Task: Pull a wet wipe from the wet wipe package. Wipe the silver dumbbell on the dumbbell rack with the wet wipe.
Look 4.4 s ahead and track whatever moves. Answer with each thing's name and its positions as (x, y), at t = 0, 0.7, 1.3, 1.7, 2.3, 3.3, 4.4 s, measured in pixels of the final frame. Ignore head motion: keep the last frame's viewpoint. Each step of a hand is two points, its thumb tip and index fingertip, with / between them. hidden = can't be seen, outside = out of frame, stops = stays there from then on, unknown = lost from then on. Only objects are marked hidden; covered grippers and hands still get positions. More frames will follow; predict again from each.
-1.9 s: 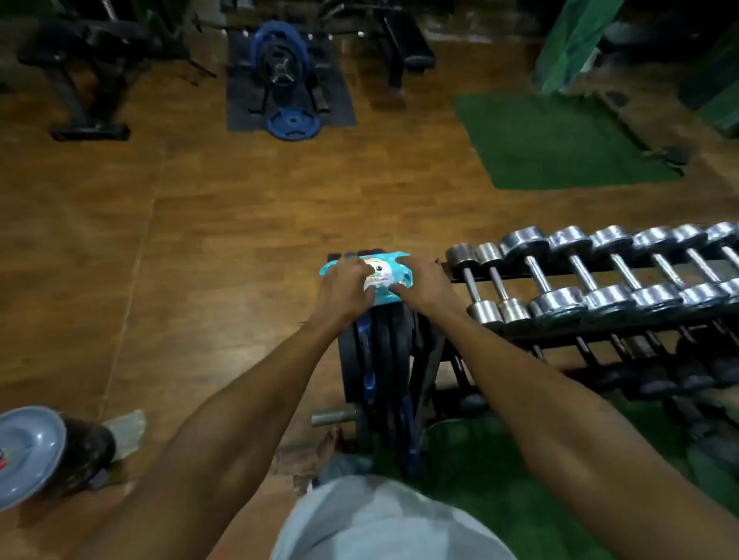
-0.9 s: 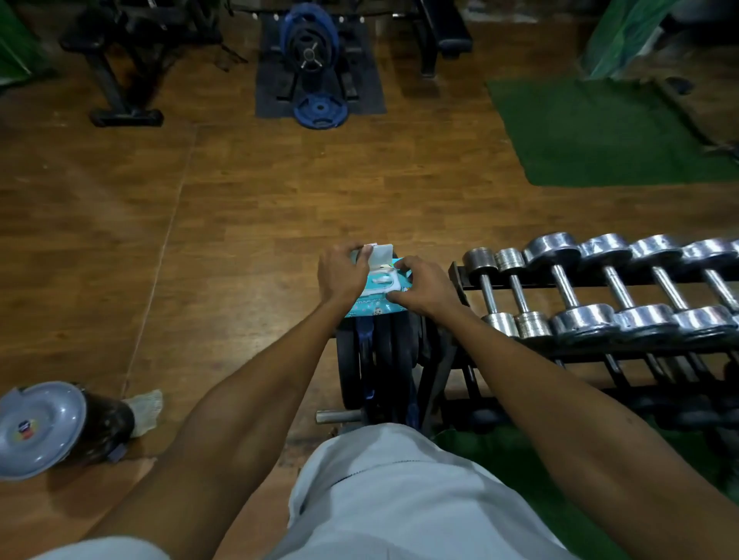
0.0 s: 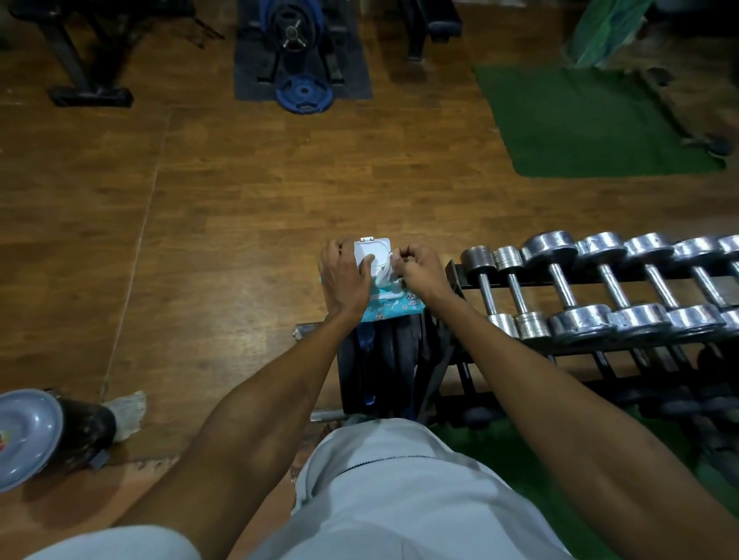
turquoise wet wipe package: (385, 291) (366, 289) stops
white wet wipe: (391, 270) (420, 270) (478, 344) (494, 316) (508, 312) (510, 299) (491, 308)
left hand: (367, 259)/(355, 246) (400, 255)/(404, 275) (465, 339)/(469, 335) (479, 336)/(476, 314) (488, 311)/(492, 302) (515, 322)/(503, 319) (507, 324)/(496, 317)
right hand: (393, 256)/(391, 261) (444, 250)/(445, 247) (482, 356)/(480, 334) (505, 329)/(506, 309) (517, 311)/(520, 300) (513, 288)/(506, 289) (513, 309)/(502, 313)

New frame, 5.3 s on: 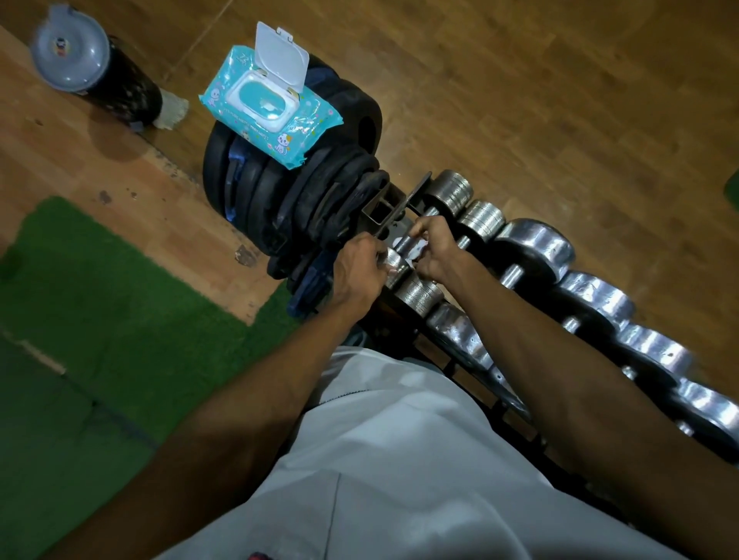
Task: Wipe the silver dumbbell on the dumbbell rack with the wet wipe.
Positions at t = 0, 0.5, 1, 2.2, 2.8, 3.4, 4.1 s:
white wet wipe: (412, 247) (414, 245) (425, 212) (424, 215) (419, 231) (410, 237) (415, 226)
right hand: (412, 240)/(418, 234) (415, 248)/(411, 243) (421, 241)/(431, 214) (431, 258)/(425, 212) (422, 238)/(427, 230) (401, 257)/(403, 257) (419, 242)/(412, 216)

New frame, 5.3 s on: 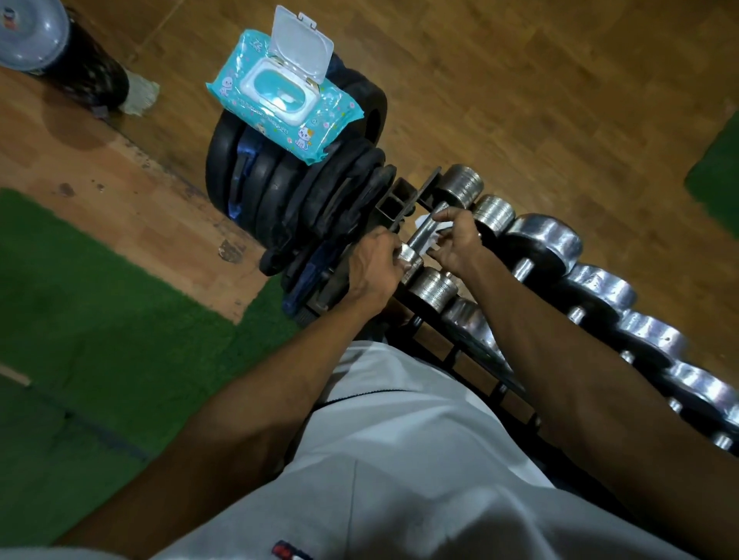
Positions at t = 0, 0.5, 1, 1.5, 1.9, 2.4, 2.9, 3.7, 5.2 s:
white wet wipe: (433, 231) (429, 248) (459, 256) (480, 270) (480, 275) (446, 266) (448, 267) (453, 268) (459, 271)
left hand: (404, 265)/(397, 246) (397, 265)/(397, 256) (408, 275)/(403, 248) (444, 288)/(434, 275) (446, 306)/(441, 296) (438, 304)/(437, 300) (424, 305)/(433, 295) (425, 308)/(434, 294) (433, 307)/(438, 291)
right hand: (434, 224)/(432, 222) (428, 256)/(434, 249) (464, 257)/(469, 245) (486, 275)/(488, 258) (485, 267)/(480, 262) (450, 278)/(445, 274) (434, 264)/(438, 267) (459, 281)/(461, 281) (456, 280)/(464, 276)

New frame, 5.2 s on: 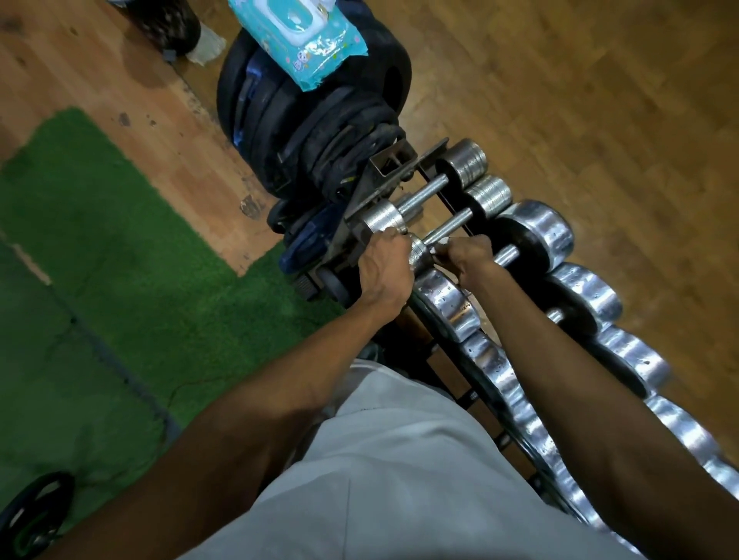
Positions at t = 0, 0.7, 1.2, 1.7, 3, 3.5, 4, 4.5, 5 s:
white wet wipe: (440, 242) (454, 223) (453, 209) (444, 211) (449, 214) (466, 214) (456, 223) (451, 231) (460, 237)
left hand: (399, 266)/(407, 251) (400, 263)/(406, 255) (398, 259)/(405, 251) (394, 260)/(406, 252) (393, 261)/(405, 255) (393, 260)/(406, 254) (390, 260)/(405, 254) (395, 260)/(405, 253) (449, 271)/(431, 282)
right hand: (436, 252)/(443, 248) (467, 263)/(442, 234) (478, 268)/(454, 210) (461, 254)/(457, 216) (467, 225)/(468, 225) (456, 232)/(460, 224) (452, 226)/(452, 222) (433, 246)/(433, 247) (460, 251)/(462, 243)

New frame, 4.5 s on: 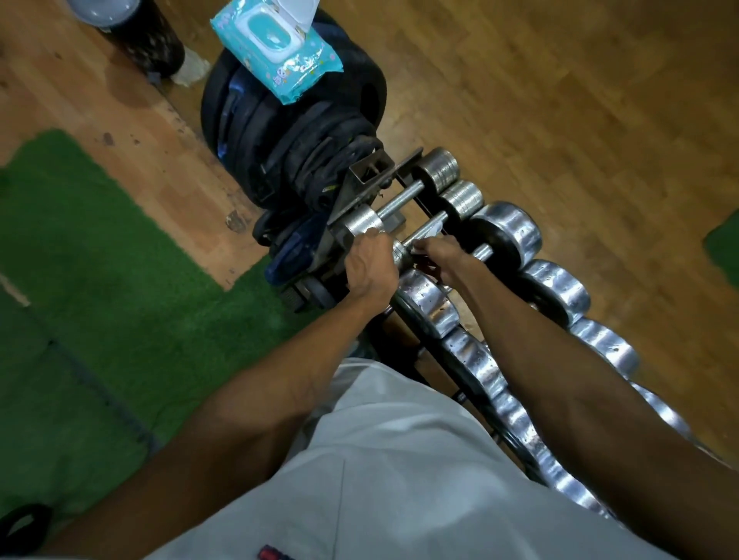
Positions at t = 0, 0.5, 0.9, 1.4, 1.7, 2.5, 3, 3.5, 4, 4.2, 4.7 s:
white wet wipe: (428, 233) (436, 237) (457, 268) (475, 296) (479, 321) (458, 281) (425, 268) (435, 276) (451, 290) (461, 283) (489, 264)
left hand: (376, 260)/(385, 254) (426, 268)/(410, 280) (451, 314)/(429, 289) (441, 317)/(420, 285) (440, 327)/(412, 284) (444, 318)/(421, 284) (436, 316)/(419, 284) (443, 314)/(426, 299) (443, 315)/(425, 296) (444, 315)/(423, 292) (443, 316)/(422, 289)
right hand: (412, 247)/(412, 249) (437, 250)/(439, 243) (460, 269)/(458, 265) (468, 303)/(473, 296) (479, 318)/(484, 319) (456, 295)/(461, 292) (436, 273)/(440, 277) (446, 288)/(447, 284) (456, 308)/(459, 314) (451, 309)/(457, 302) (473, 281)/(485, 274)

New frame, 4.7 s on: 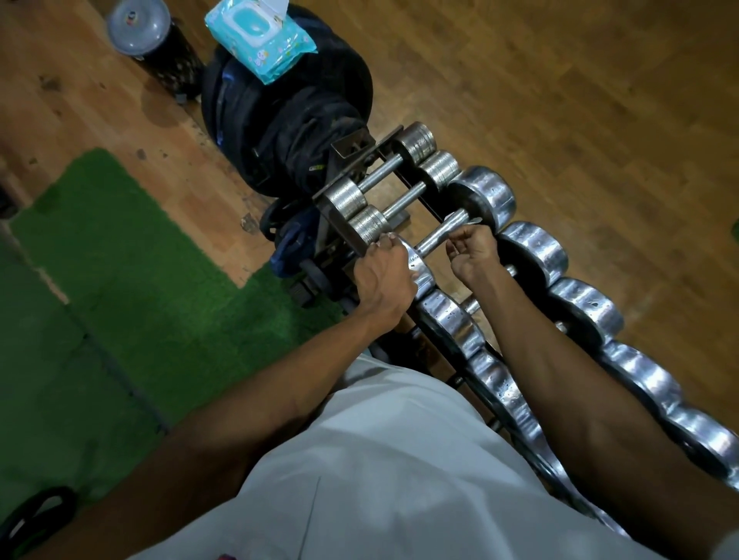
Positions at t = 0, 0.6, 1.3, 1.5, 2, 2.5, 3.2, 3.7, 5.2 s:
white wet wipe: (461, 224) (453, 211) (447, 217) (437, 233) (423, 241) (435, 235) (455, 216) (417, 237) (458, 226)
left hand: (414, 272)/(393, 246) (413, 273)/(395, 254) (414, 271)/(396, 255) (413, 272)/(396, 253) (417, 269)/(397, 259) (398, 271)/(392, 268) (417, 273)/(393, 266) (417, 271)/(394, 261) (408, 268)/(394, 264)
right hand: (448, 242)/(457, 233) (458, 244)/(455, 219) (470, 263)/(443, 214) (444, 283)/(409, 237) (437, 273)/(419, 246) (440, 231)/(418, 248) (451, 233)/(457, 229) (430, 243)/(426, 237) (459, 246)/(456, 234)

